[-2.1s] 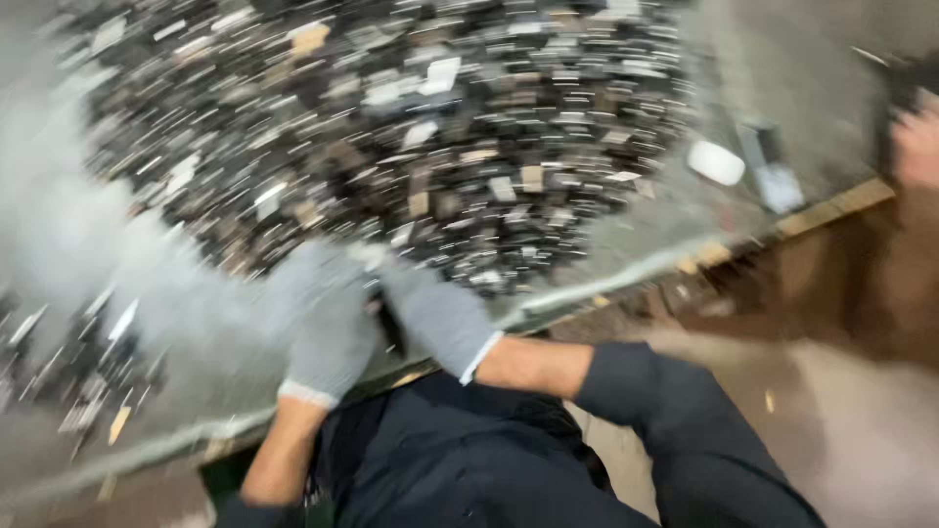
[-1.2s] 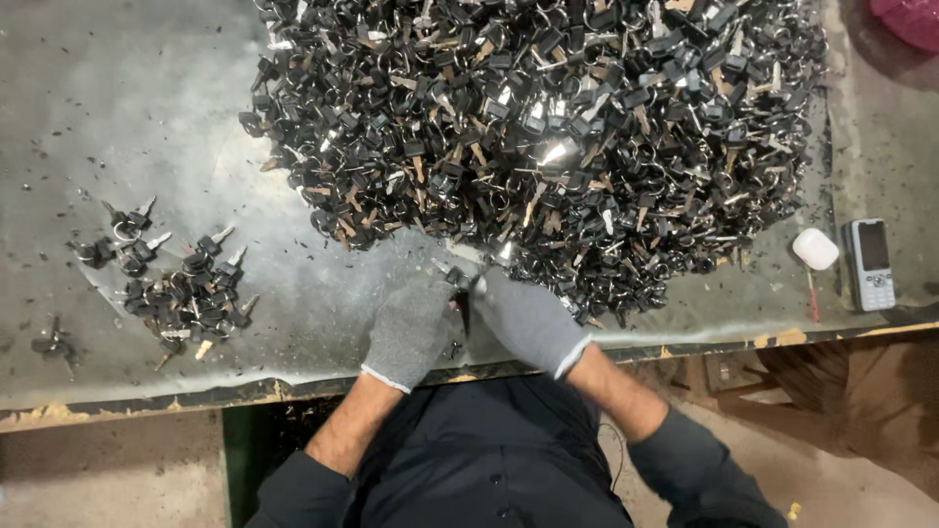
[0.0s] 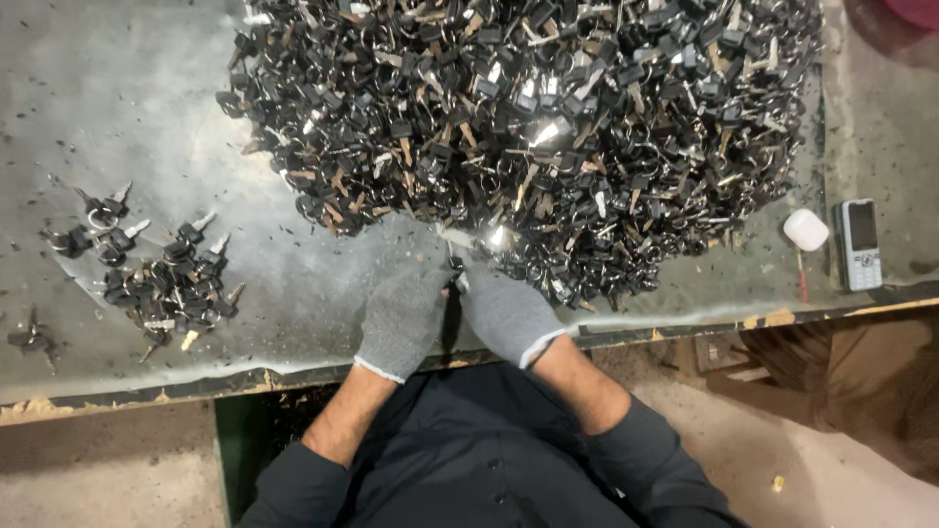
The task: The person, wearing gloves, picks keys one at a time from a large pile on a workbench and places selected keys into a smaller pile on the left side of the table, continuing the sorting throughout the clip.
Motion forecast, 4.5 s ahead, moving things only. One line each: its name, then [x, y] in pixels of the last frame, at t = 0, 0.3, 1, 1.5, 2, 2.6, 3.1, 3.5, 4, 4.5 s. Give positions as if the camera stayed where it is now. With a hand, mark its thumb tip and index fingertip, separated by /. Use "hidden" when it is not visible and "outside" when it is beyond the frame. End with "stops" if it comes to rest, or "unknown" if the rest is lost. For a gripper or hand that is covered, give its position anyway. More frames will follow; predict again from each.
black-headed keys on a ring: [455, 265] [452, 256] [455, 278] [446, 277] [454, 288] [456, 268] [459, 273] [456, 272] [456, 266] [453, 279]
small metal hand tool: [464, 283] [467, 285] [473, 288] [478, 291] [483, 289] [471, 286] [469, 283] [467, 280] [464, 276] [455, 298]
left hand: [442, 294]/[444, 267] [434, 293]/[452, 269] [442, 303]/[440, 297] [453, 308]/[431, 307] [453, 296]/[448, 278] [443, 291]/[438, 272] [444, 287]/[446, 274] [438, 305]/[451, 276] [437, 291]/[444, 264] [440, 305]/[434, 311]
right hand: [468, 290]/[481, 272] [477, 295]/[471, 251] [478, 299]/[484, 273] [475, 310]/[481, 290] [482, 311]/[493, 294] [470, 308]/[476, 286] [475, 299]/[480, 282] [466, 317]/[458, 291] [465, 299]/[464, 273] [463, 315]/[470, 296]

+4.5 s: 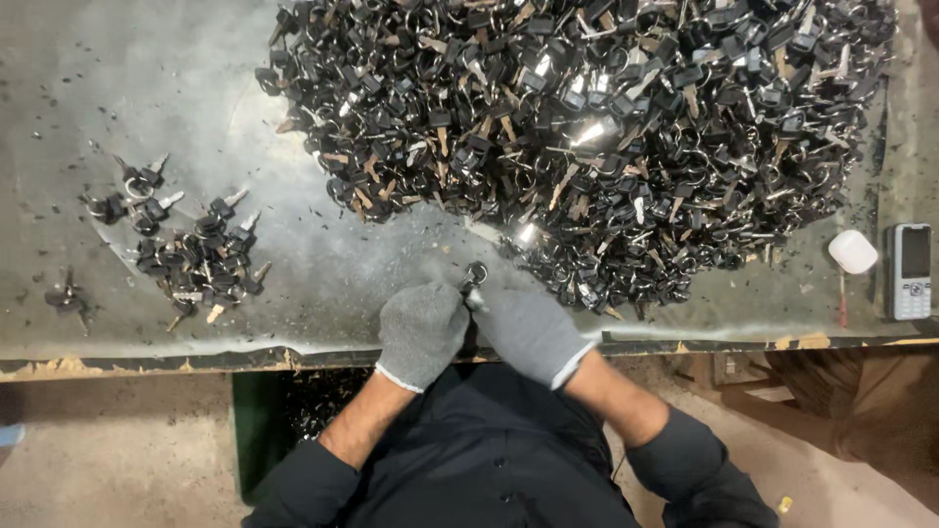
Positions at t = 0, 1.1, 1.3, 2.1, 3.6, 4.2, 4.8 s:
black-headed keys on a ring: hidden hidden hidden hidden [479, 283] [477, 261] [494, 268]
small heap of black-headed keys: [183, 245] [108, 210] [104, 185] [79, 222] stops
small metal hand tool: [475, 298] [493, 291] [492, 291] [517, 316] [494, 305] [495, 288] [487, 289]
left hand: [460, 304]/[453, 310] [160, 223]/outside [180, 188]/[30, 147] [470, 270]/[467, 231] [467, 290]/[464, 267] [463, 298]/[465, 280] [468, 298]/[470, 287]
right hand: [482, 316]/[490, 297] [488, 308]/[502, 282] [489, 309]/[503, 286] [504, 319]/[512, 295] [497, 321]/[515, 306] [491, 304]/[504, 271] [497, 300]/[506, 291]

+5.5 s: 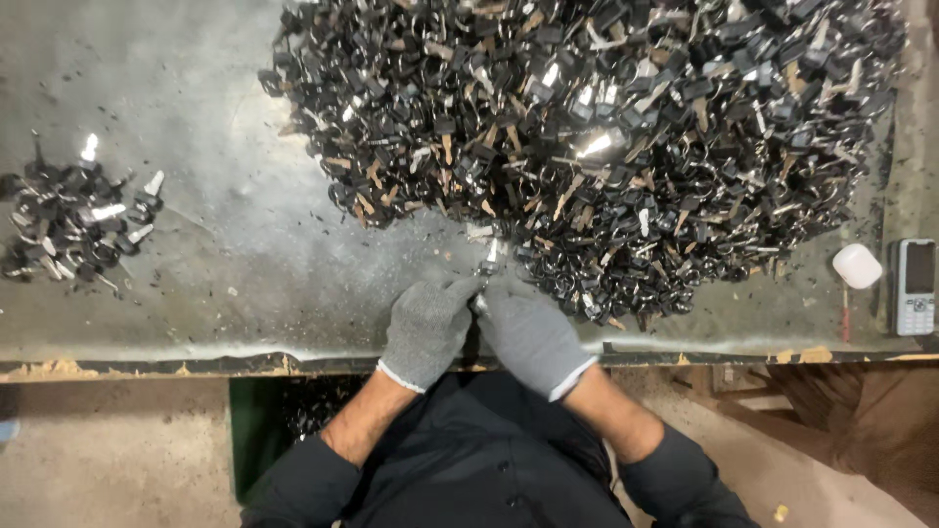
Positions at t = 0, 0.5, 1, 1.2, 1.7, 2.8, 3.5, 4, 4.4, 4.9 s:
black-headed keys on a ring: [487, 270] [480, 298] [475, 284] [463, 279] [483, 272] [471, 268] [491, 267] [487, 268] [476, 288] [470, 283]
small metal hand tool: [480, 302] [486, 314] [500, 291] [484, 319] [490, 292] [486, 298] [488, 290] [492, 286] stops
left hand: [460, 306]/[479, 280] [465, 308]/[461, 307] [476, 325]/[453, 334] [456, 292]/[451, 254] [465, 297]/[464, 272] [469, 290]/[462, 234] [466, 290]/[484, 257] [467, 290]/[475, 270] [461, 297]/[474, 262] [454, 303]/[460, 260]
right hand: [490, 315]/[497, 299] [504, 321]/[511, 319] [493, 312]/[508, 300] [484, 337]/[494, 309] [486, 312]/[497, 289] [490, 302]/[499, 275] [498, 297]/[508, 276] [497, 307]/[505, 282] [501, 299]/[504, 280] [485, 296]/[495, 274]

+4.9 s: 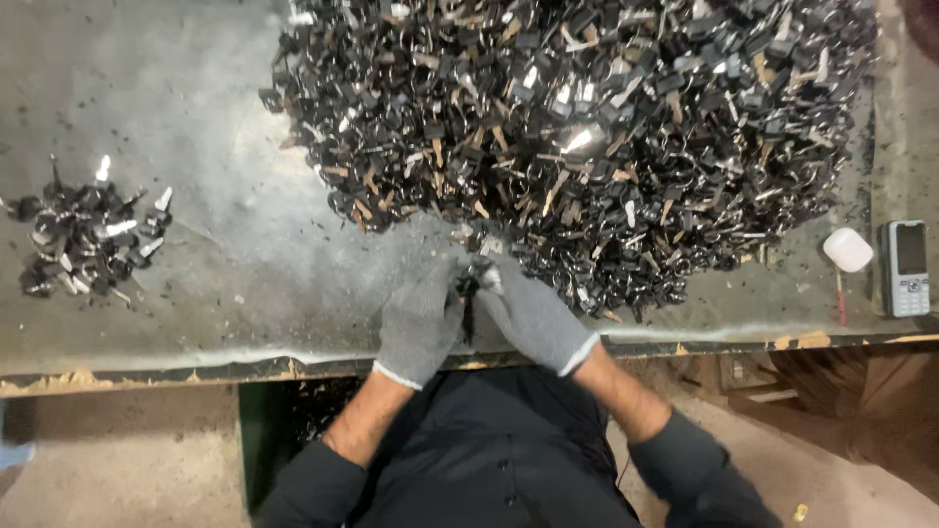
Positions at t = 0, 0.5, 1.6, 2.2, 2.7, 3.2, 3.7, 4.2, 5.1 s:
black-headed keys on a ring: hidden hidden [487, 246] [482, 284] [481, 269] [482, 267] [484, 277] [478, 270] [475, 269]
small metal hand tool: [491, 279] hidden [490, 307] [495, 308] [483, 290] [487, 290] [489, 291] [490, 292] [479, 296]
left hand: [453, 303]/[456, 261] [453, 300]/[460, 273] [485, 257]/[481, 246] [468, 309]/[465, 282] [468, 296]/[466, 273] [469, 295]/[466, 268] [461, 304]/[467, 291] [462, 300]/[464, 284] [461, 300]/[478, 278]
right hand: [483, 295]/[492, 274] [491, 307]/[489, 262] [497, 324]/[504, 306] [494, 328]/[498, 298] [501, 310]/[500, 295] [495, 307]/[500, 284] [495, 299]/[498, 274] [492, 307]/[502, 285] [489, 313]/[489, 289]

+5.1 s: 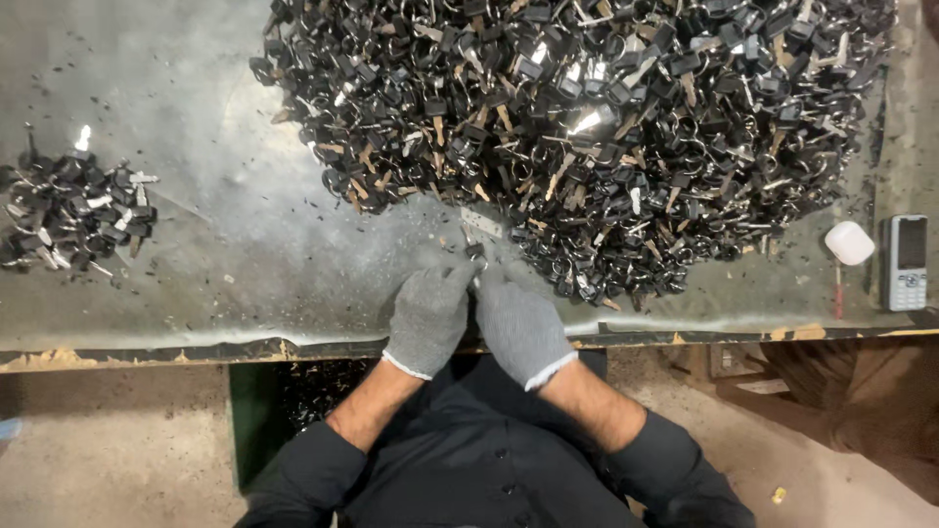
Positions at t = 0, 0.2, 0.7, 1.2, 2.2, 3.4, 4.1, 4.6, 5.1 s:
black-headed keys on a ring: [474, 254] [473, 251] [483, 272] [473, 269] [480, 263] [469, 254] [480, 271] [224, 247] [224, 247]
small metal hand tool: [477, 282] [494, 266] [480, 292] [491, 297] [485, 273] [484, 275] [487, 279] [500, 300] [498, 292]
left hand: [458, 285]/[476, 263] [460, 281]/[459, 264] [462, 298]/[454, 300] [461, 279]/[448, 266] [461, 281]/[466, 254] [456, 282]/[460, 264] [465, 290]/[458, 286] [515, 262]/[520, 233] [472, 281]/[466, 251]
right hand: [487, 299]/[487, 274] [488, 286]/[501, 271] [494, 306]/[504, 299] [491, 316]/[499, 287] [488, 290]/[504, 292] [492, 284]/[506, 271] [490, 291]/[503, 276] [496, 311]/[512, 265] [499, 313]/[515, 262]

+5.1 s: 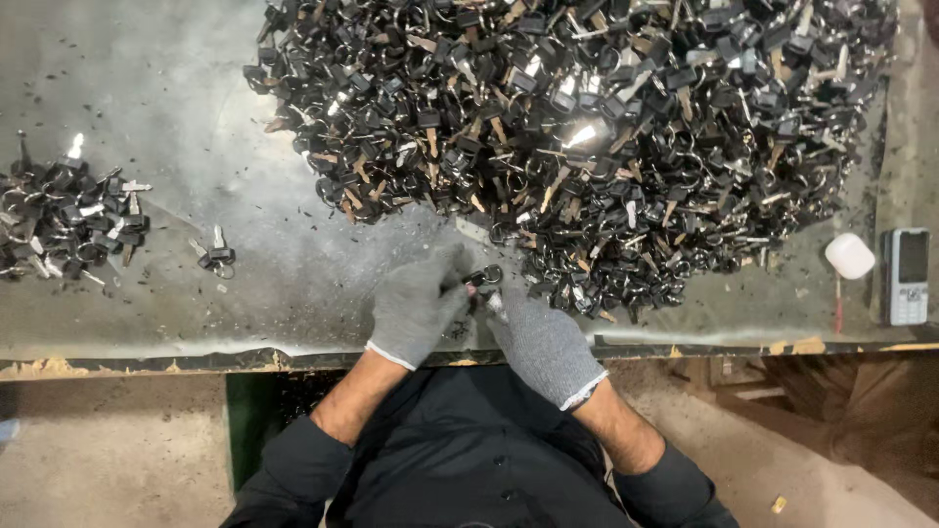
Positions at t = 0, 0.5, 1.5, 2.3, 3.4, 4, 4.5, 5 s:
black-headed keys on a ring: [483, 277] [487, 285] [487, 264] [481, 257] [472, 254] [478, 276] [480, 266] [469, 271]
small metal hand tool: [494, 302] hidden hidden [479, 279] hidden [488, 290] [483, 288] [478, 286]
left hand: [467, 291]/[462, 260] [474, 295]/[475, 281] [455, 284]/[467, 263] [456, 288]/[462, 262] [447, 287]/[466, 265] [455, 291]/[456, 274] [445, 299]/[460, 275] [453, 298]/[458, 275]
right hand: [495, 323]/[511, 272] [502, 324]/[503, 308] [503, 293]/[506, 277] [486, 297]/[497, 271] [493, 298]/[499, 256] [491, 309]/[503, 281] [491, 304]/[498, 278] [483, 300]/[496, 278]

